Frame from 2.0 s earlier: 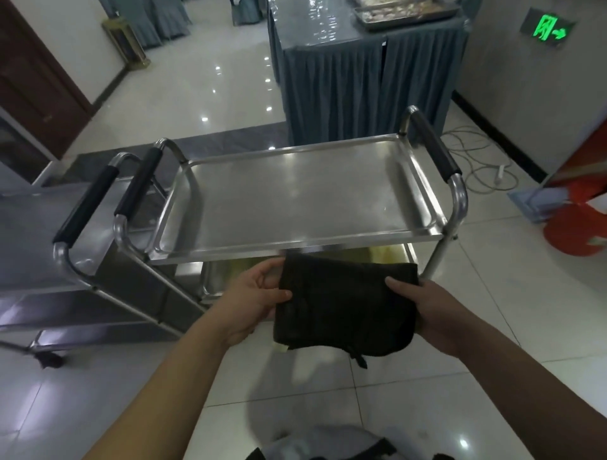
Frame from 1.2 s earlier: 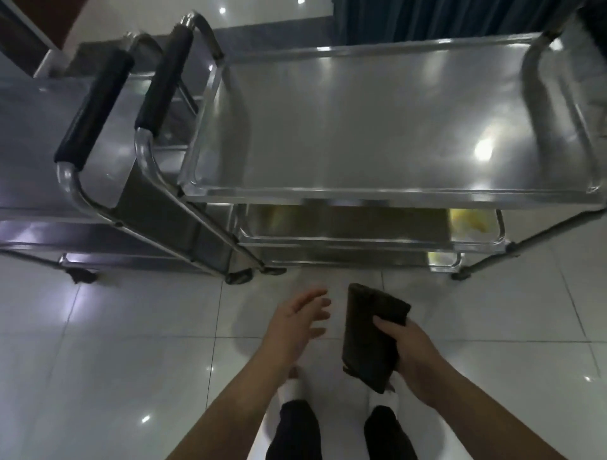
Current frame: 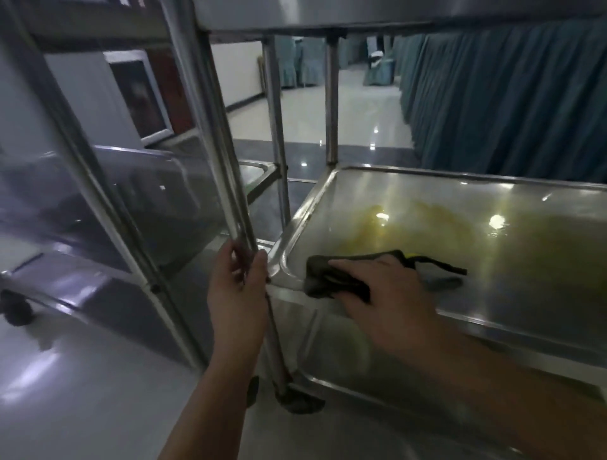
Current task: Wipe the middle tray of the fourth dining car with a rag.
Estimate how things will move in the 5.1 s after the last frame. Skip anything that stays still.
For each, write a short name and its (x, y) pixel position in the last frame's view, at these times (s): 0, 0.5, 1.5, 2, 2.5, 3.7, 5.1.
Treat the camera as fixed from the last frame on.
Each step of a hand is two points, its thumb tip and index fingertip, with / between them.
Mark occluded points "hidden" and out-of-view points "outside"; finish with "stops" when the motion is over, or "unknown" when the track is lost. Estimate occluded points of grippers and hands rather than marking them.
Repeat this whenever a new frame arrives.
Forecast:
dark gray and yellow rag: (349, 273) (322, 288) (363, 304) (357, 291) (353, 300) (361, 279) (317, 251)
left hand: (260, 254)/(257, 248) (270, 289)/(256, 267) (345, 314)/(363, 290) (412, 318)/(381, 274) (375, 368)/(371, 287) (319, 272)/(321, 256) (360, 267)/(339, 225)
right hand: (334, 287)/(327, 253) (318, 303)/(301, 263) (401, 275)/(381, 233) (480, 276)/(475, 246) (455, 297)/(464, 266) (451, 296)/(463, 272) (453, 298)/(458, 286)

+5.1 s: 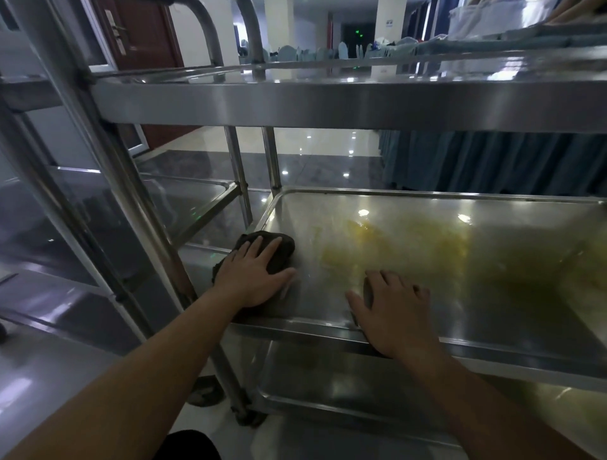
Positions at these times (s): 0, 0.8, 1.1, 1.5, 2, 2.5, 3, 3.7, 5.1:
dark gray and yellow rag: (258, 258) (292, 193) (344, 201) (321, 232) (323, 294) (351, 311) (383, 324) (358, 311) (330, 291)
left hand: (291, 269)/(277, 236) (316, 197)/(307, 182) (362, 207)/(361, 192) (338, 240)/(341, 218) (323, 320)/(329, 276) (321, 345)/(358, 298) (358, 298)/(380, 284) (378, 341)/(392, 303) (345, 312)/(350, 271)
right hand: (352, 289)/(366, 281) (349, 298)/(363, 284) (352, 300)/(364, 284) (355, 292)/(361, 280) (392, 283)/(389, 273) (439, 292)/(451, 279) (444, 301)/(453, 279) (447, 298)/(450, 281) (442, 300)/(446, 293)

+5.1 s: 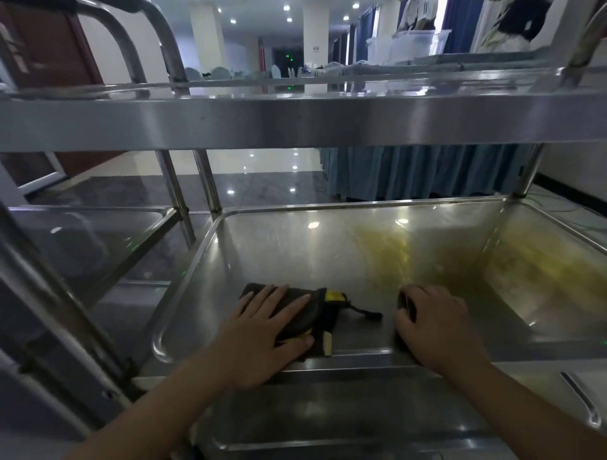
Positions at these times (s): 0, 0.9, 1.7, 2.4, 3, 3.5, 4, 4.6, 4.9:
dark gray and yellow rag: (289, 316) (307, 271) (387, 323) (378, 300) (341, 233) (335, 209) (427, 289) (439, 318) (437, 316)
left hand: (307, 336)/(308, 291) (337, 280)/(325, 248) (422, 357)/(410, 308) (400, 314)/(391, 277) (361, 244)/(348, 223) (359, 214)/(345, 197) (457, 323)/(452, 281) (439, 293)/(436, 275) (438, 333)/(408, 274)
right hand: (399, 307)/(401, 298) (391, 311)/(393, 295) (436, 283)/(429, 272) (451, 301)/(442, 285) (455, 300)/(442, 277) (458, 298)/(441, 269) (465, 288)/(454, 291) (467, 315)/(456, 300) (475, 334)/(460, 317)

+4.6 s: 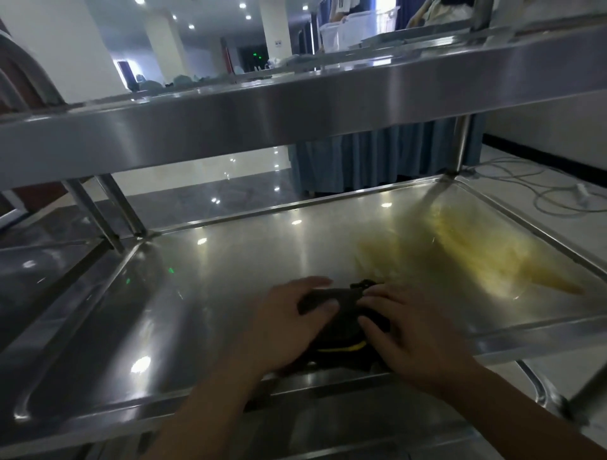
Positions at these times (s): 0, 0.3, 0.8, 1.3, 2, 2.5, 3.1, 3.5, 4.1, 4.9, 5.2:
dark gray and yellow rag: (336, 327) (332, 326) (328, 325) (330, 298) (324, 314) (269, 253) (318, 214) (371, 258) (337, 236) (328, 348) (321, 340)
left hand: (333, 301)/(334, 279) (328, 347)/(309, 282) (301, 303)/(303, 298) (295, 322)/(312, 298) (348, 323)/(336, 288) (276, 244)/(275, 239) (326, 211)/(321, 204) (386, 264)/(392, 237) (355, 233)/(353, 213) (315, 362)/(343, 325) (318, 344)/(319, 308)
right hand: (361, 322)/(357, 304) (363, 344)/(359, 323) (336, 314)/(346, 296) (356, 310)/(338, 289) (400, 280)/(401, 266) (395, 289)/(405, 268) (393, 284)/(400, 268) (411, 269)/(412, 262) (463, 255)/(447, 256) (511, 283)/(511, 251) (502, 284)/(504, 250)

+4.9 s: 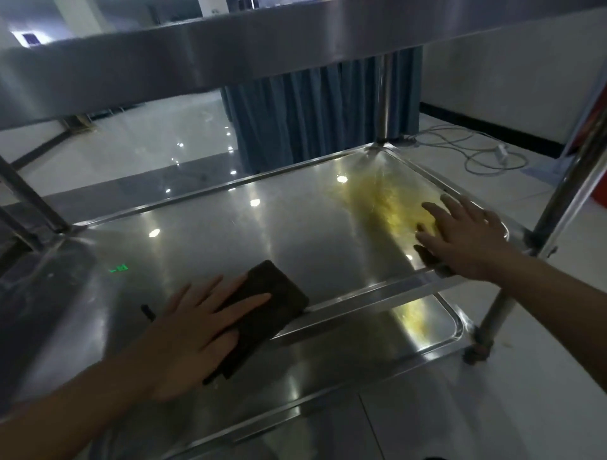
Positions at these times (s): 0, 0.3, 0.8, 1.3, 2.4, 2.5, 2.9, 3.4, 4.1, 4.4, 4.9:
dark gray and yellow rag: (251, 313) (250, 308) (278, 289) (344, 217) (326, 179) (334, 169) (391, 169) (465, 259) (415, 287) (413, 231) (392, 229)
left hand: (238, 327)/(267, 290) (244, 311)/(249, 279) (277, 294)/(289, 262) (346, 224)/(354, 200) (339, 180)/(331, 164) (349, 168)/(339, 154) (405, 173)/(400, 155) (476, 296)/(488, 244) (391, 312)/(427, 258) (391, 218)/(393, 196) (322, 249)/(322, 220)
right hand: (420, 234)/(422, 206) (413, 236)/(417, 207) (404, 238)/(407, 207) (416, 233)/(406, 215) (420, 229)/(422, 195) (419, 229)/(425, 192) (422, 225)/(435, 187) (474, 283)/(464, 254) (451, 285)/(434, 257) (440, 209)/(438, 202) (365, 244)/(367, 211)

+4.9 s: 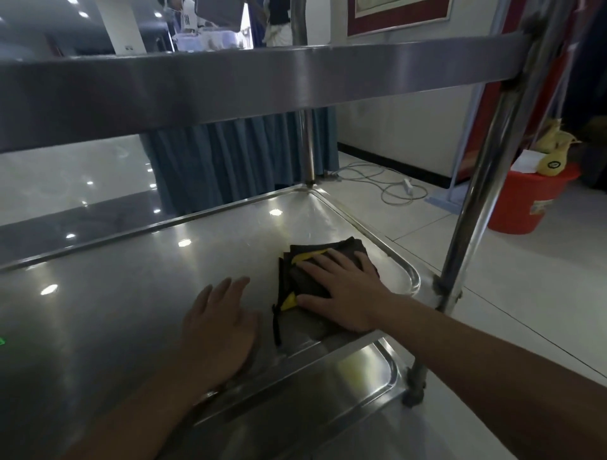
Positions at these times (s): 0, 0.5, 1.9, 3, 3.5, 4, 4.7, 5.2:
dark gray and yellow rag: (324, 275) (313, 221) (347, 264) (358, 354) outside outside outside outside
left hand: (251, 306)/(249, 272) (256, 316)/(253, 286) (254, 327)/(223, 268) (241, 315)/(243, 274) outside outside outside outside
right hand: (298, 295)/(297, 257) (286, 236)/(297, 212) (340, 280)/(329, 252) (372, 384)/(346, 336) outside outside outside outside

